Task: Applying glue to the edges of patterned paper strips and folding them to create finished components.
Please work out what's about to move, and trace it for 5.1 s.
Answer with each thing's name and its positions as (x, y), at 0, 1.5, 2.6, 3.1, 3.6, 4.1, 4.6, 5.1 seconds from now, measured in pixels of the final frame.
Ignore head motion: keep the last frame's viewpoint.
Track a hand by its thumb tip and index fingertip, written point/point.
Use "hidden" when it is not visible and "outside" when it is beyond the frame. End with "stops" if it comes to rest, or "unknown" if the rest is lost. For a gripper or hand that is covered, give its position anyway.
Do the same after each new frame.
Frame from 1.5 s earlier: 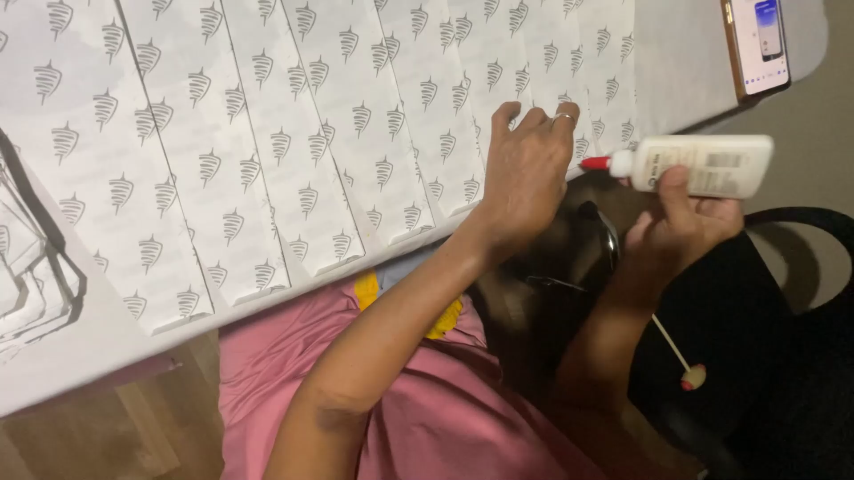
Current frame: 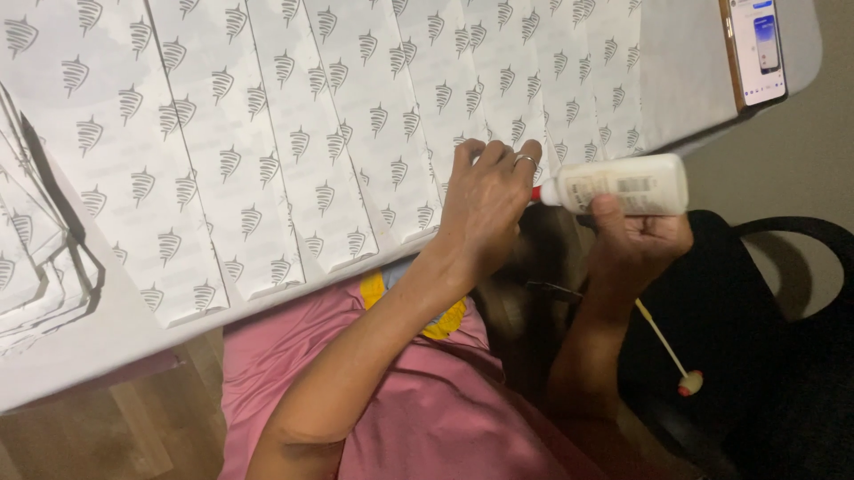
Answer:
white glue bottle with red nozzle: (614, 187) (612, 186) (555, 193) (579, 193) (497, 214) (529, 209) (555, 199) (452, 225)
left hand: (510, 197)/(529, 162) (441, 200)/(477, 174) (454, 193)/(468, 172) (385, 196)/(403, 184) (411, 256)/(402, 189) (409, 228)/(401, 185) (373, 227)/(397, 201) (314, 280)/(325, 232)
right hand: (591, 183)/(620, 184) (607, 203)/(599, 193) (534, 202)/(566, 195) (570, 208)/(572, 197) (486, 236)/(514, 214) (502, 220)/(531, 210) (550, 217)/(552, 223) (438, 241)/(469, 255)

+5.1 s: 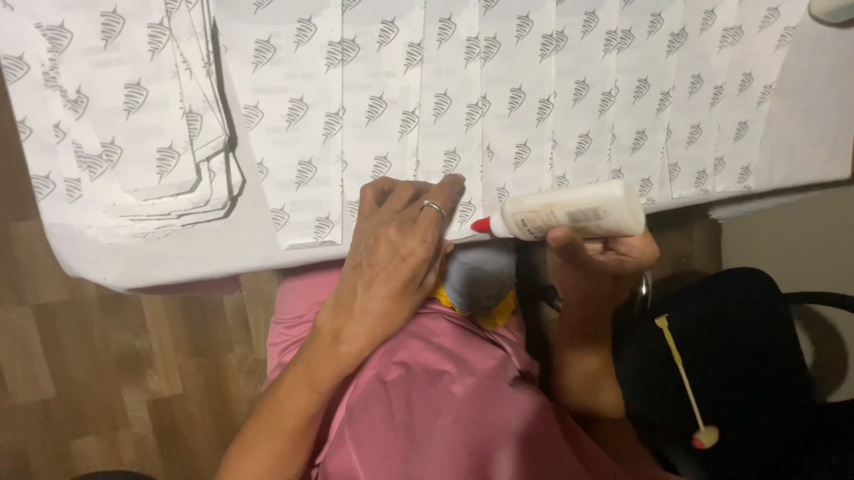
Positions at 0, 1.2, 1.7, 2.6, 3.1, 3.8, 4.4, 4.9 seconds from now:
white glue bottle with red nozzle: (566, 213) (597, 212) (485, 217) (440, 218) (464, 221) (443, 220) (353, 220) (402, 218)
left hand: (423, 236)/(455, 191) (409, 220)/(450, 187) (362, 241)/(366, 192) (364, 249)/(360, 186) (360, 224)/(360, 185) (298, 220)/(287, 188) (298, 257)/(276, 197) (294, 235)/(268, 187)
right hand: (555, 225)/(568, 248) (595, 235)/(595, 231) (484, 237)/(517, 254) (439, 237)/(475, 231) (460, 235)/(493, 235) (447, 223)/(488, 267) (356, 239)/(394, 204) (403, 237)/(447, 242)

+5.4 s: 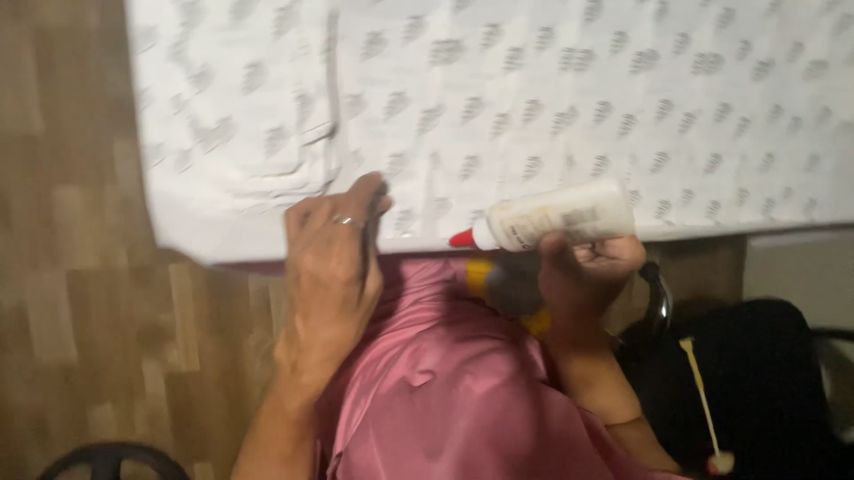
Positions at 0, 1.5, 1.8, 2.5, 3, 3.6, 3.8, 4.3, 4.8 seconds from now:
white glue bottle with red nozzle: (552, 219) outside stops
left hand: (375, 208)/(380, 180) (772, 206)/(793, 228) (766, 211)/(800, 211) (762, 214)/(786, 206) (792, 215)/(790, 216) (763, 218)/(786, 199) (777, 202)/(802, 197) (784, 186)/(799, 188) (767, 219)/(796, 200)
right hand: (547, 233)/(575, 263) outside (848, 217)/outside (835, 206)/(837, 200) (835, 205)/(828, 208) (830, 199)/(839, 200) (814, 196)/(852, 190) (842, 195)/(847, 193) (824, 200)/(851, 189)

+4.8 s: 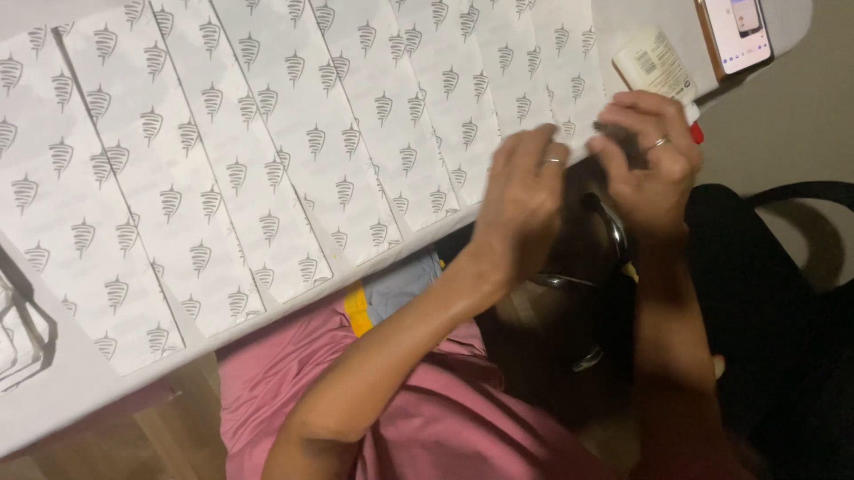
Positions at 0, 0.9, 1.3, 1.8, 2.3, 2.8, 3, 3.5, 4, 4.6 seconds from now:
left hand: (548, 171)/(561, 144) (522, 174)/(528, 167) (528, 172)/(527, 171) (505, 167)/(518, 164) (515, 162)/(529, 160) (514, 161)/(528, 151) (493, 180)/(522, 151) (502, 190)/(512, 176) (473, 193)/(465, 184) (479, 196)/(472, 201)
right hand: (595, 129)/(605, 112) (548, 161)/(557, 154) (556, 157)/(560, 159) (555, 150)/(560, 146) (538, 150)/(559, 133) (560, 142)/(557, 134) (555, 137)/(557, 138) (547, 142)/(552, 136) (500, 189)/(502, 175) (501, 179)/(507, 180)

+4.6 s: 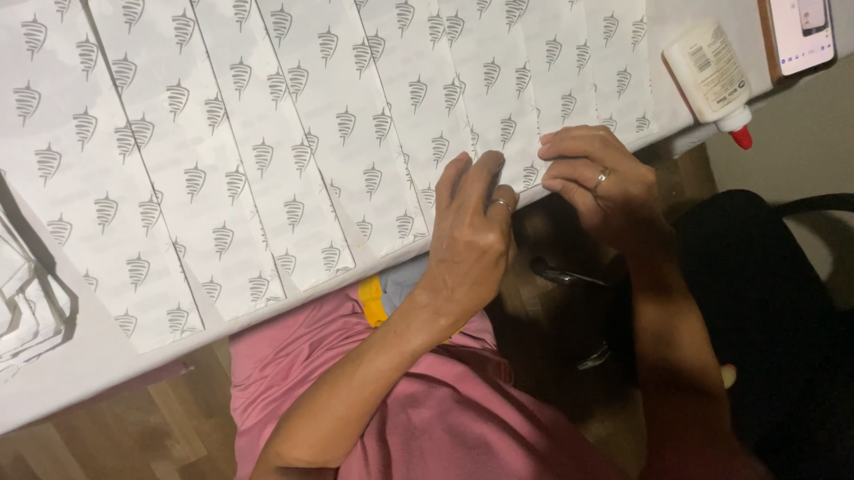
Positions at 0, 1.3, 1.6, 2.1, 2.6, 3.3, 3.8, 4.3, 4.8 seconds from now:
left hand: (512, 193)/(504, 198) (505, 181)/(501, 160) (500, 215)/(502, 199) (446, 220)/(438, 210) (457, 221)/(445, 220) (438, 211)/(437, 201) (468, 204)/(442, 186) (428, 214)/(437, 196) (378, 255)/(370, 243)
right hand: (537, 177)/(542, 177) (540, 161)/(532, 171) (538, 163)/(526, 164) (472, 214)/(474, 196) (481, 206)/(482, 202) (470, 200)/(483, 193) (469, 192)/(475, 183) (464, 194)/(472, 184) (415, 244)/(409, 229)

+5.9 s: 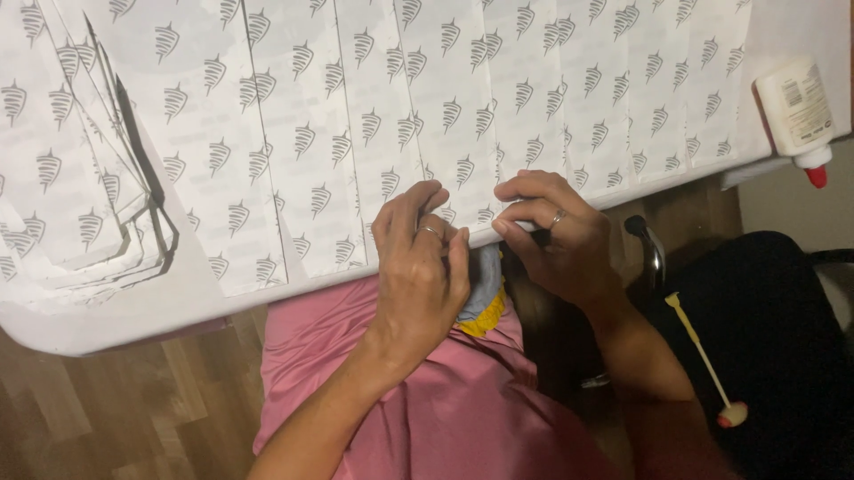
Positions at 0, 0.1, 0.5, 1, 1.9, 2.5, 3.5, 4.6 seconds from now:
left hand: (460, 228)/(452, 239) (461, 229)/(454, 234) (450, 227)/(455, 221) (469, 227)/(464, 216) (389, 255)/(382, 245) (389, 254)/(382, 253) (402, 236)/(384, 225) (311, 278)/(304, 261)
right hand: (498, 223)/(503, 222) (496, 222)/(508, 220) (500, 208)/(502, 206) (478, 219)/(498, 201) (434, 252)/(426, 234) (427, 243)/(424, 238) (425, 225)/(430, 228) (354, 270)/(350, 247)

